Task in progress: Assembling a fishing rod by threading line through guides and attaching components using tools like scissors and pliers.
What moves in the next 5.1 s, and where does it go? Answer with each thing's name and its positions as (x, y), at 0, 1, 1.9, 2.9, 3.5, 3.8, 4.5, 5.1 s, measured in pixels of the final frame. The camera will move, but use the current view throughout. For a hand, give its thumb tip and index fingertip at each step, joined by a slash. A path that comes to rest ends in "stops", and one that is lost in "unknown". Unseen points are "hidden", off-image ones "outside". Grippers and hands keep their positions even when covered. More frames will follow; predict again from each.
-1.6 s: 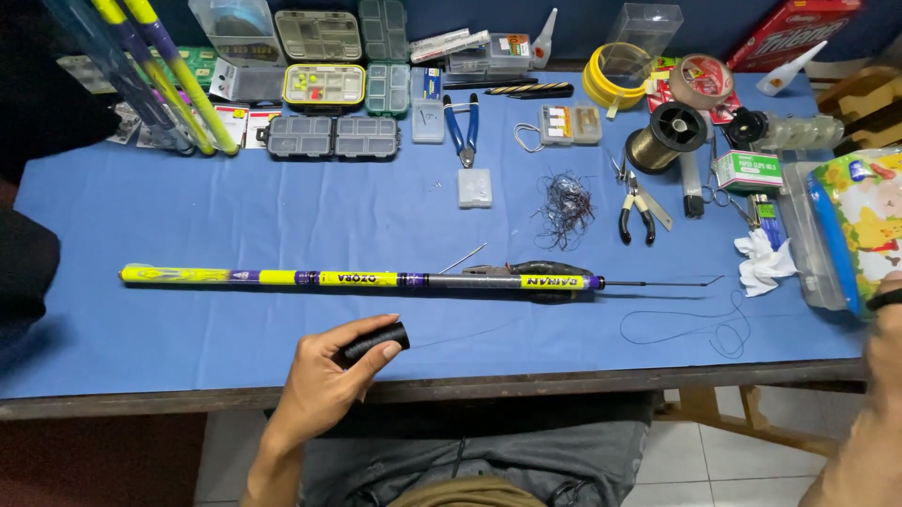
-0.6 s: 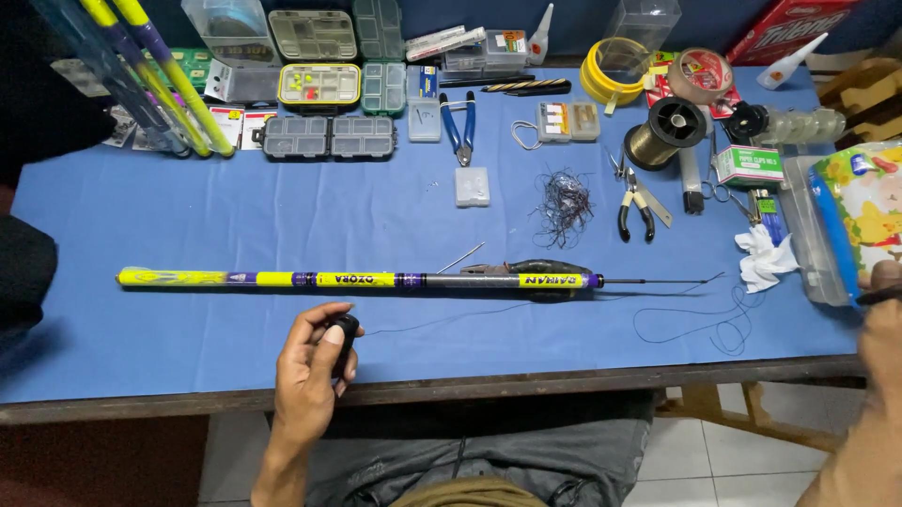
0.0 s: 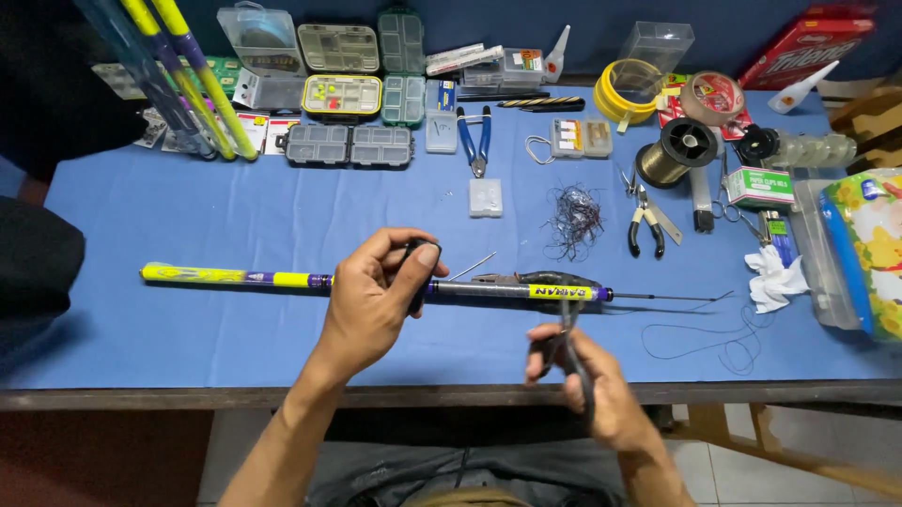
black thread spool: (420, 272) (384, 258) hidden (381, 134) stops
black-handled scissors: (569, 355) (468, 366) (575, 364) (513, 289) (513, 292) (511, 289) (528, 266) (491, 232)
length of thin black thread: (662, 332) (651, 324) (654, 315) stops
left hand: (429, 252)/(432, 244) (410, 253)/(395, 227) (382, 147)/(383, 125) (575, 349)/(580, 352) (577, 383)/(594, 363) (582, 380)/(593, 366) (570, 378)/(559, 325) (493, 366)/(491, 353)
right hand: (566, 379)/(531, 339) (461, 405)/(438, 351) (545, 395)/(548, 349) (507, 315)/(529, 261) (506, 319)/(522, 267) (505, 316)/(517, 264) (519, 299)/(535, 259) (489, 251)/(490, 219)

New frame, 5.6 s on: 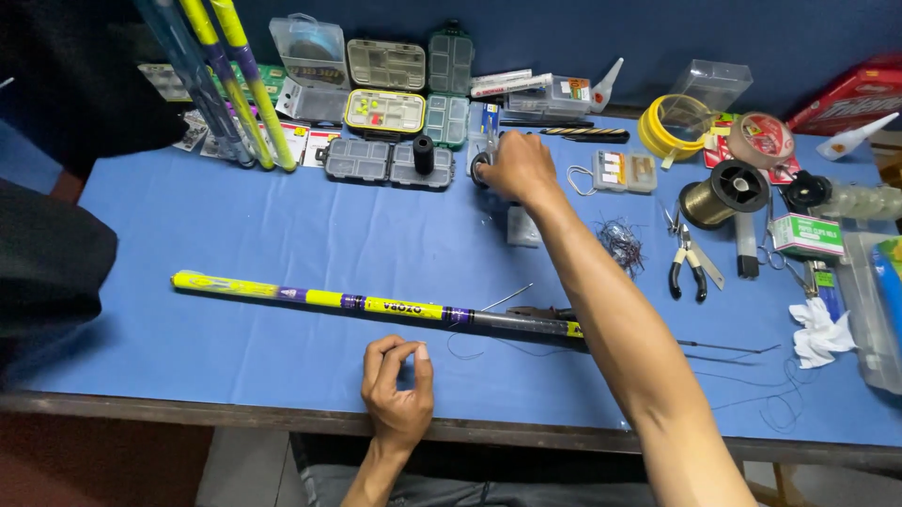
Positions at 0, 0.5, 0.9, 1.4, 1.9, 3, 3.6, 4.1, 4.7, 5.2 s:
length of thin black thread: (747, 387) (747, 387) (747, 387) (747, 387) (709, 396) (420, 390) (424, 411) (434, 374) (364, 353) (295, 352)
left hand: (419, 349)/(420, 346) (423, 345)/(424, 345) (432, 349)/(432, 346) (450, 355)/(450, 352) (484, 406)/(482, 367) (41, 329)/(26, 304) (519, 437)/(507, 360) (269, 352)/(276, 339) (144, 314)/(131, 296) (497, 402)/(506, 389)
right hand: (484, 169)/(507, 168) (480, 169)/(494, 161) (523, 358)/(523, 350) (479, 365)/(481, 346) (498, 383)/(493, 389) (745, 404)/(738, 406) (527, 401)/(527, 405) (621, 391)/(616, 397) (606, 376)/(601, 374) (513, 387)/(511, 391)

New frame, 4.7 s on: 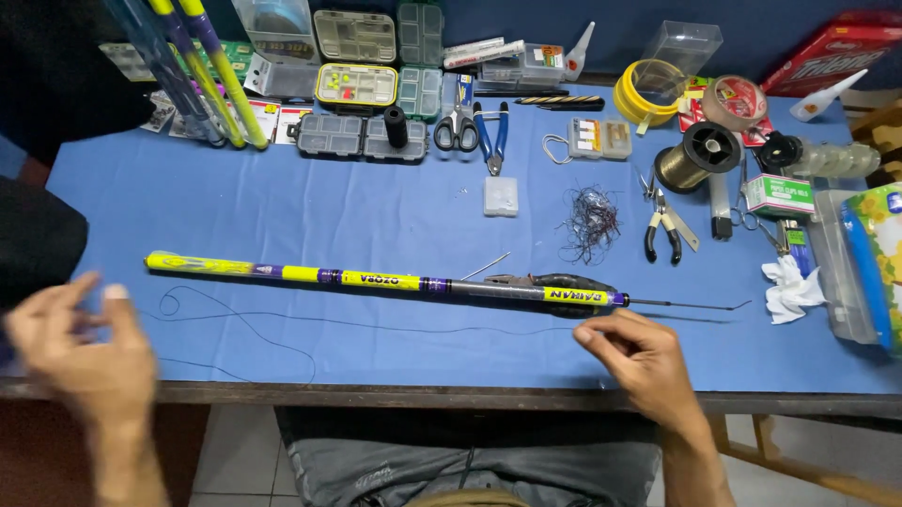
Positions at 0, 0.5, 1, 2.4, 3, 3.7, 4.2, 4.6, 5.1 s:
length of thin black thread: (338, 324) (261, 318) stops
thin silvery stick: (485, 268) (485, 268) (484, 269) (634, 166) (626, 184) stops
left hand: (116, 296)/(100, 278) (473, 366)/(482, 354) (431, 339)/(433, 348) (433, 340)/(434, 346) (431, 340)/(435, 344) (447, 312)/(454, 315) (484, 306)/(488, 292) (519, 326)/(518, 340) (506, 320)/(503, 328)
right hand: (580, 337)/(575, 336) (486, 350)/(485, 354) (506, 261)/(504, 259) (632, 181)/(635, 188) (625, 174)/(634, 182) (496, 324)/(486, 327) (519, 321)/(522, 314) (530, 332)/(530, 320) (551, 325)/(544, 301)

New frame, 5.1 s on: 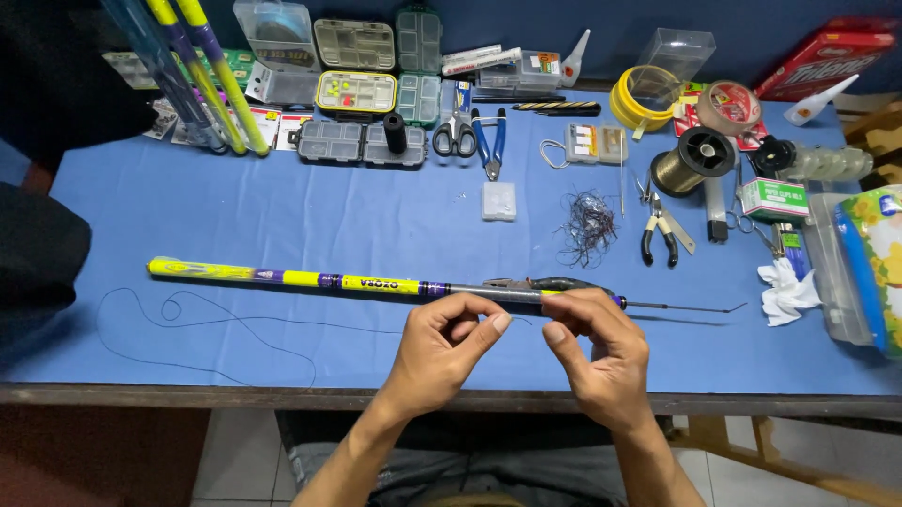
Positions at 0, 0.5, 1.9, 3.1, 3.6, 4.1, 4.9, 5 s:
length of thin black thread: (261, 318) (260, 319) (268, 316) (272, 315) (271, 326) (281, 339) (340, 297) (332, 306)
left hand: (505, 319)/(502, 327) (509, 330)/(514, 328) (516, 319)/(520, 312) (514, 315)/(518, 315) (494, 323)/(498, 318) (420, 305)/(422, 308) (319, 302)/(326, 296) (307, 308)/(315, 300)
right hand: (549, 324)/(543, 301) (532, 331)/(536, 307) (536, 320)/(540, 289) (539, 314)/(553, 297) (600, 311)/(612, 296) (598, 328)/(580, 316) (700, 352)/(697, 351) (727, 360)/(727, 360)

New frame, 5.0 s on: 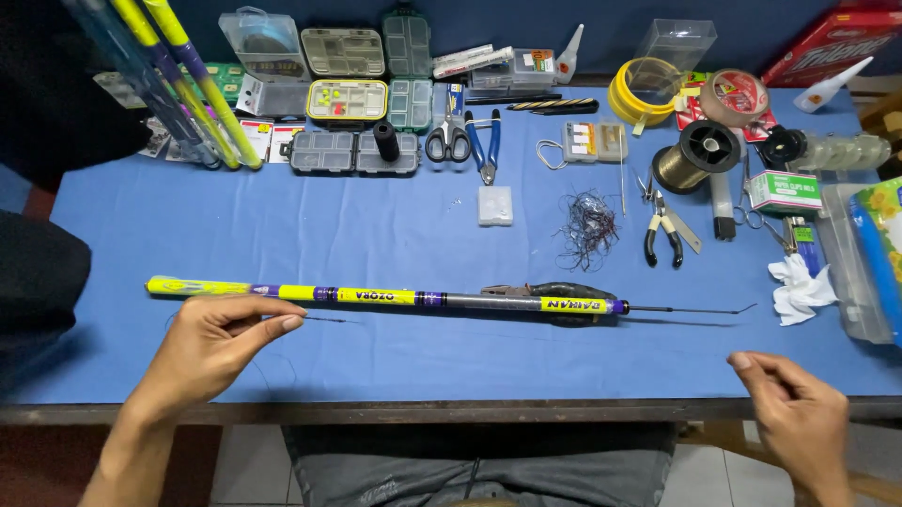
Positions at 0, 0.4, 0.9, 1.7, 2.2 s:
length of thin black thread: (324, 320) (367, 316) (445, 317) (407, 315) (360, 321)
left hand: (298, 324)/(305, 315) (330, 316)/(337, 308) (437, 317)/(445, 308) (225, 317)/(200, 361) (32, 335)/(33, 366)
right hand: (735, 362)/(735, 361) (718, 387)/(723, 383) (519, 355)/(502, 301) (627, 294)/(608, 310) (578, 284)/(563, 299)

